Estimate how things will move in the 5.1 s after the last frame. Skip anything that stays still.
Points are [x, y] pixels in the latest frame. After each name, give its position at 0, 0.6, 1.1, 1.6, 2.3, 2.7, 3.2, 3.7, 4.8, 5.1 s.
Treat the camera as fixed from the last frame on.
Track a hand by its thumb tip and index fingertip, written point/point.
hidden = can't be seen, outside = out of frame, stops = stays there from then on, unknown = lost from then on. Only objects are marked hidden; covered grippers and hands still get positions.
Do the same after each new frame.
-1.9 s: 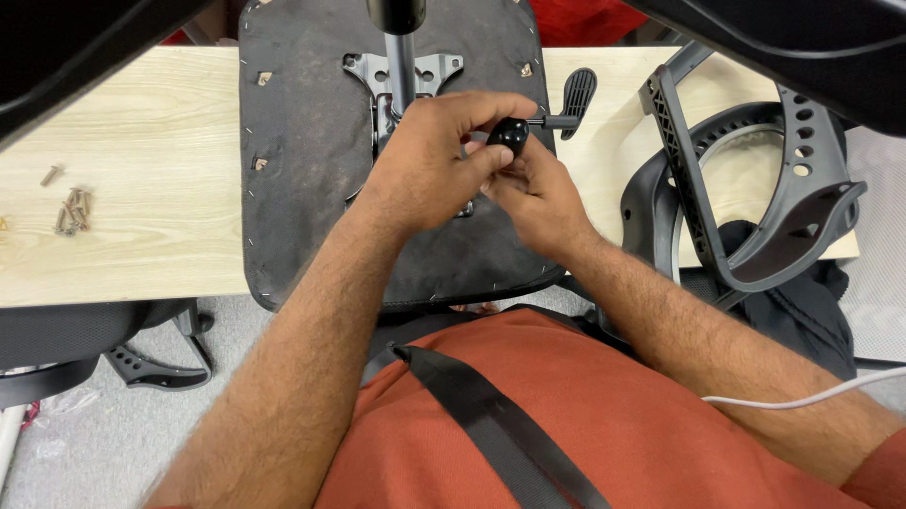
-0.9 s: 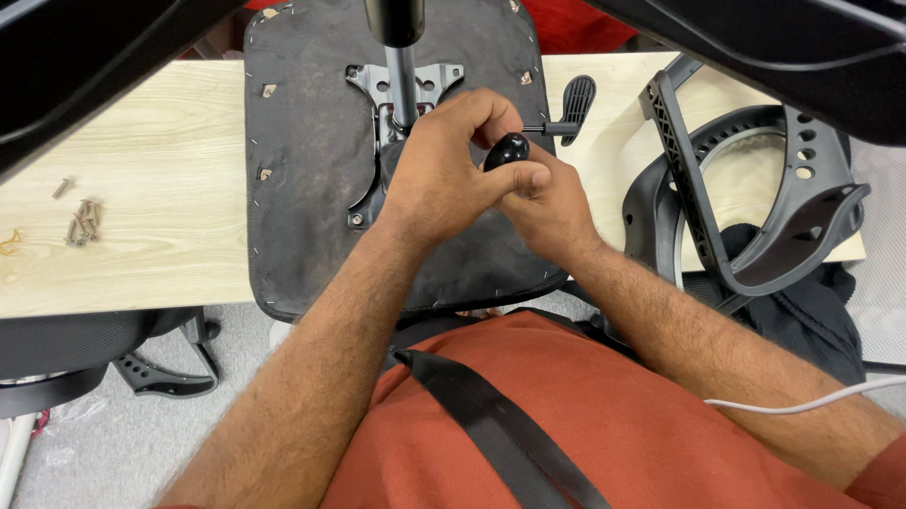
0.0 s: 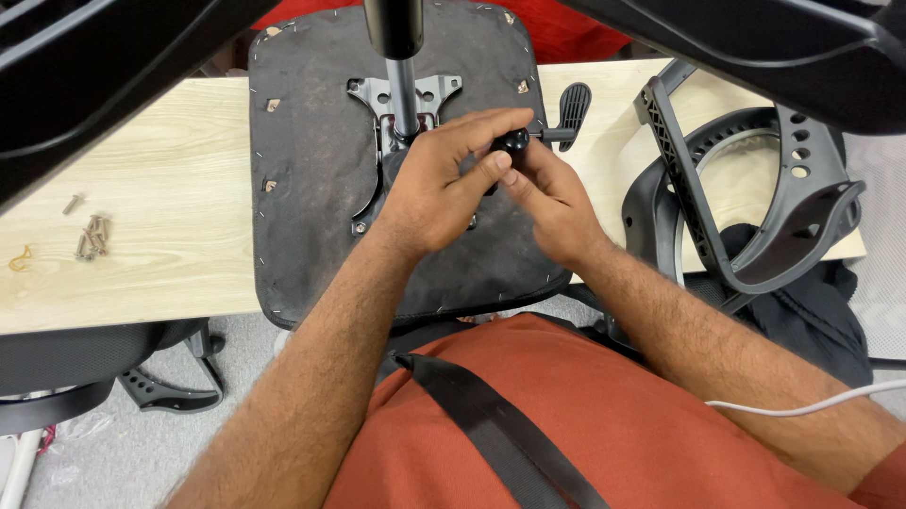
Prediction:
black-handled screwdriver: [508, 148] [505, 153] [502, 151] [495, 153] [498, 159] [487, 155] [500, 152] [507, 155] [490, 150] [496, 156]
left hand: [512, 154]/[530, 111] [519, 166]/[516, 126] [505, 155]/[517, 118] [517, 167]/[496, 138] [506, 165]/[526, 123] [514, 163]/[490, 127] [497, 146]/[509, 107] [527, 166]/[514, 132] [515, 162]/[493, 122] [533, 176]/[491, 133]
right hand: [506, 171]/[487, 148] [497, 181]/[497, 157] [512, 185]/[486, 154] [504, 206]/[497, 150] [491, 185]/[491, 154] [480, 193]/[486, 139] [502, 181]/[490, 147] [505, 191]/[490, 144] [517, 193]/[498, 142] [499, 195]/[501, 181]

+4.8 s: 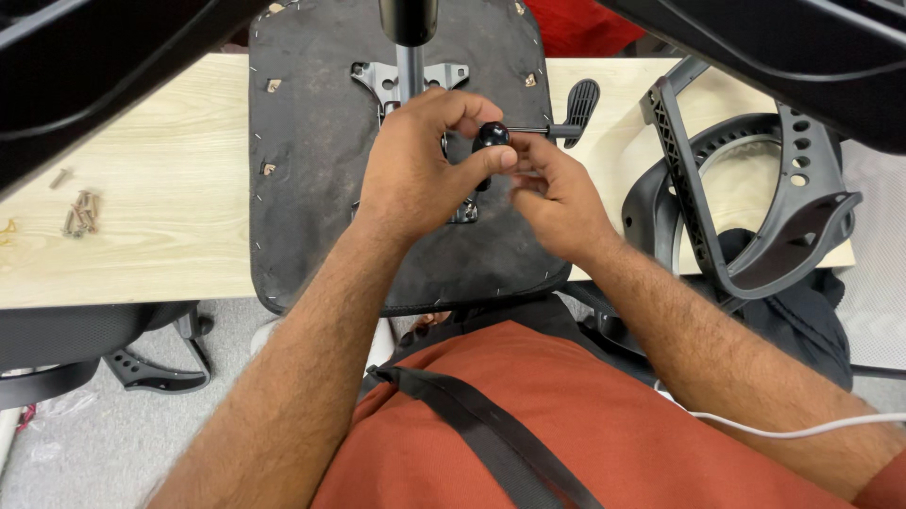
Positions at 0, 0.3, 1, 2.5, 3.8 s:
black-handled screwdriver: [488, 146] [494, 152] [504, 149] [508, 162] [498, 156]
left hand: [514, 160]/[493, 117] [531, 175]/[491, 128] [506, 153]/[527, 114] [519, 174]/[534, 130] [518, 172]/[515, 107]
right hand: [514, 191]/[496, 137] [494, 192]/[497, 178] [481, 195]/[483, 167] [487, 191]/[482, 170] [486, 191]/[485, 176]

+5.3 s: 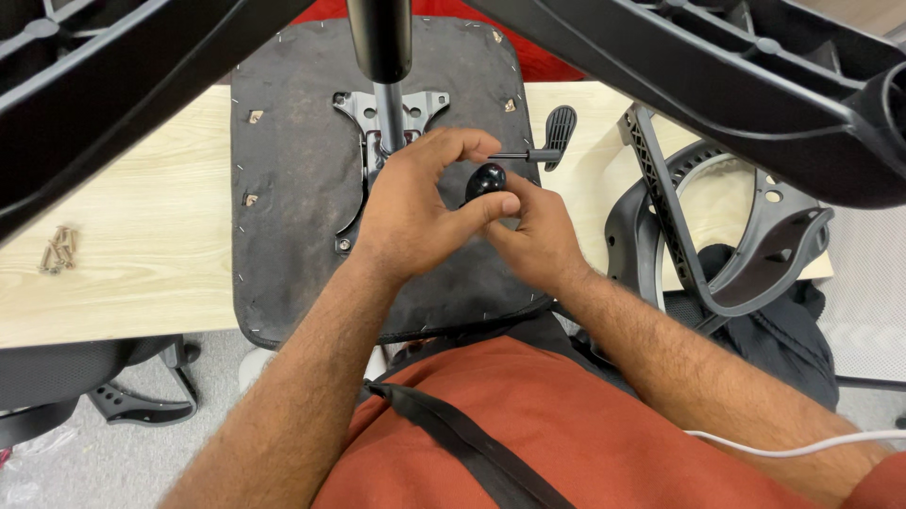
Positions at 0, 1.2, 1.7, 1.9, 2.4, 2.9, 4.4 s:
left hand: [509, 205]/[492, 150] [492, 201]/[496, 156] [505, 214]/[490, 159] [500, 206]/[512, 154] [510, 212]/[483, 179] [500, 205]/[510, 158] [495, 213]/[508, 157]
right hand: [481, 216]/[479, 198] [477, 220]/[473, 177] [476, 220]/[475, 204] [475, 221]/[471, 204] [475, 227]/[480, 202] [477, 219]/[468, 196] [473, 220]/[468, 198]

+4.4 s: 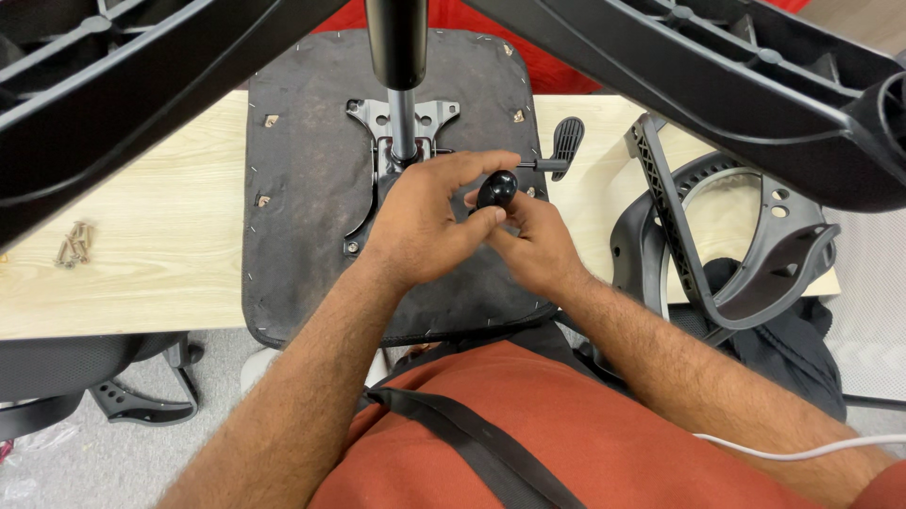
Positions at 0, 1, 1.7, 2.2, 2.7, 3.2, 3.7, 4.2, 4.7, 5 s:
black-handled screwdriver: [494, 194] [519, 203] [521, 200] [516, 198] [514, 194] [496, 204] [494, 205] [506, 203] [493, 198] [498, 194]
left hand: [498, 215]/[512, 160] [470, 247]/[487, 209] [455, 250]/[457, 228] [462, 243]/[461, 238] [463, 244]/[465, 239] [467, 258]/[465, 238] [457, 270]/[456, 225] [519, 216]/[542, 184] [522, 223]/[505, 184] [512, 213]/[533, 166]
right hand: [476, 222]/[471, 201] [498, 228]/[497, 208] [498, 222]/[500, 204] [491, 218]/[496, 201] [489, 214]/[494, 197] [470, 229]/[477, 204] [481, 232]/[471, 197] [480, 227]/[472, 210] [479, 229]/[484, 209] [480, 224]/[474, 202]

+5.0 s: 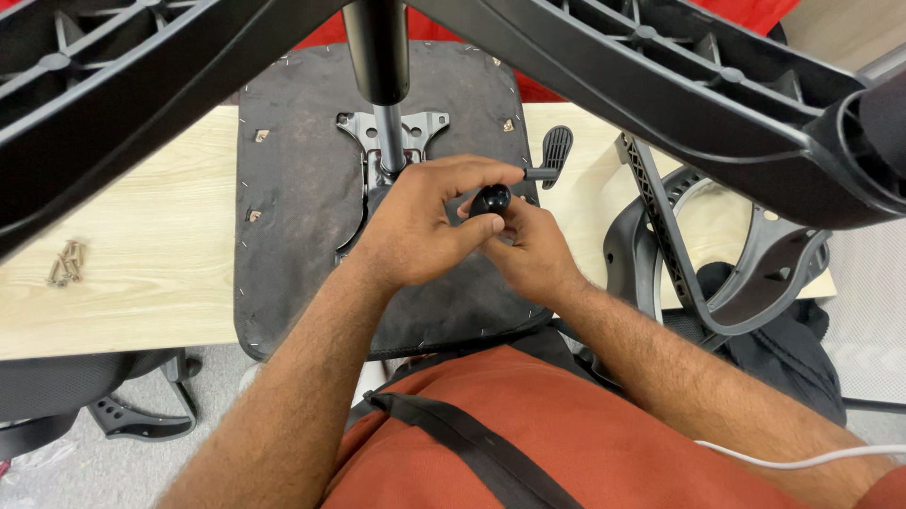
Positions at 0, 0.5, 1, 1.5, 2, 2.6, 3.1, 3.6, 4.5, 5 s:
black-handled screwdriver: [487, 204] [479, 200] [481, 196] [482, 195] [475, 190] [485, 197] [477, 198] [476, 199] [488, 195] [476, 198]
left hand: [500, 223]/[519, 176] [504, 219]/[487, 177] [490, 211]/[513, 173] [492, 211]/[493, 162] [488, 203]/[481, 172] [485, 199]/[508, 161] [478, 199]/[493, 159] [482, 207]/[506, 169] [481, 202]/[499, 158] [491, 215]/[479, 177]
right hand: [471, 233]/[465, 211] [467, 239]/[474, 211] [466, 224]/[459, 205] [467, 231]/[469, 209] [495, 234]/[475, 187] [473, 226]/[463, 198] [465, 231]/[472, 182] [477, 215]/[467, 196] [480, 226]/[472, 208] [462, 242]/[472, 202]

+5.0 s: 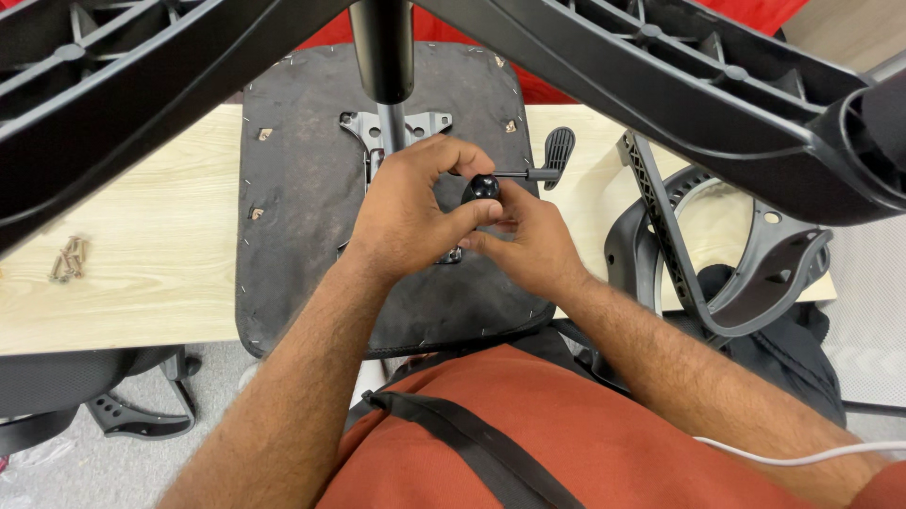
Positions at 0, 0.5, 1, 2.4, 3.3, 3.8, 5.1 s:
black-handled screwdriver: [480, 194] [480, 198] [482, 202] [474, 183] [480, 192] [494, 191] [527, 201]
left hand: [494, 211]/[483, 172] [499, 208]/[512, 171] [513, 225]/[484, 188] [476, 194]/[487, 158] [481, 198]/[503, 168] [498, 216]/[477, 177] [456, 241]/[447, 245]
right hand: [465, 238]/[475, 199] [469, 232]/[465, 215] [471, 235]/[476, 223] [502, 227]/[485, 178] [473, 225]/[480, 212] [477, 221]/[480, 195] [511, 219]/[515, 194]

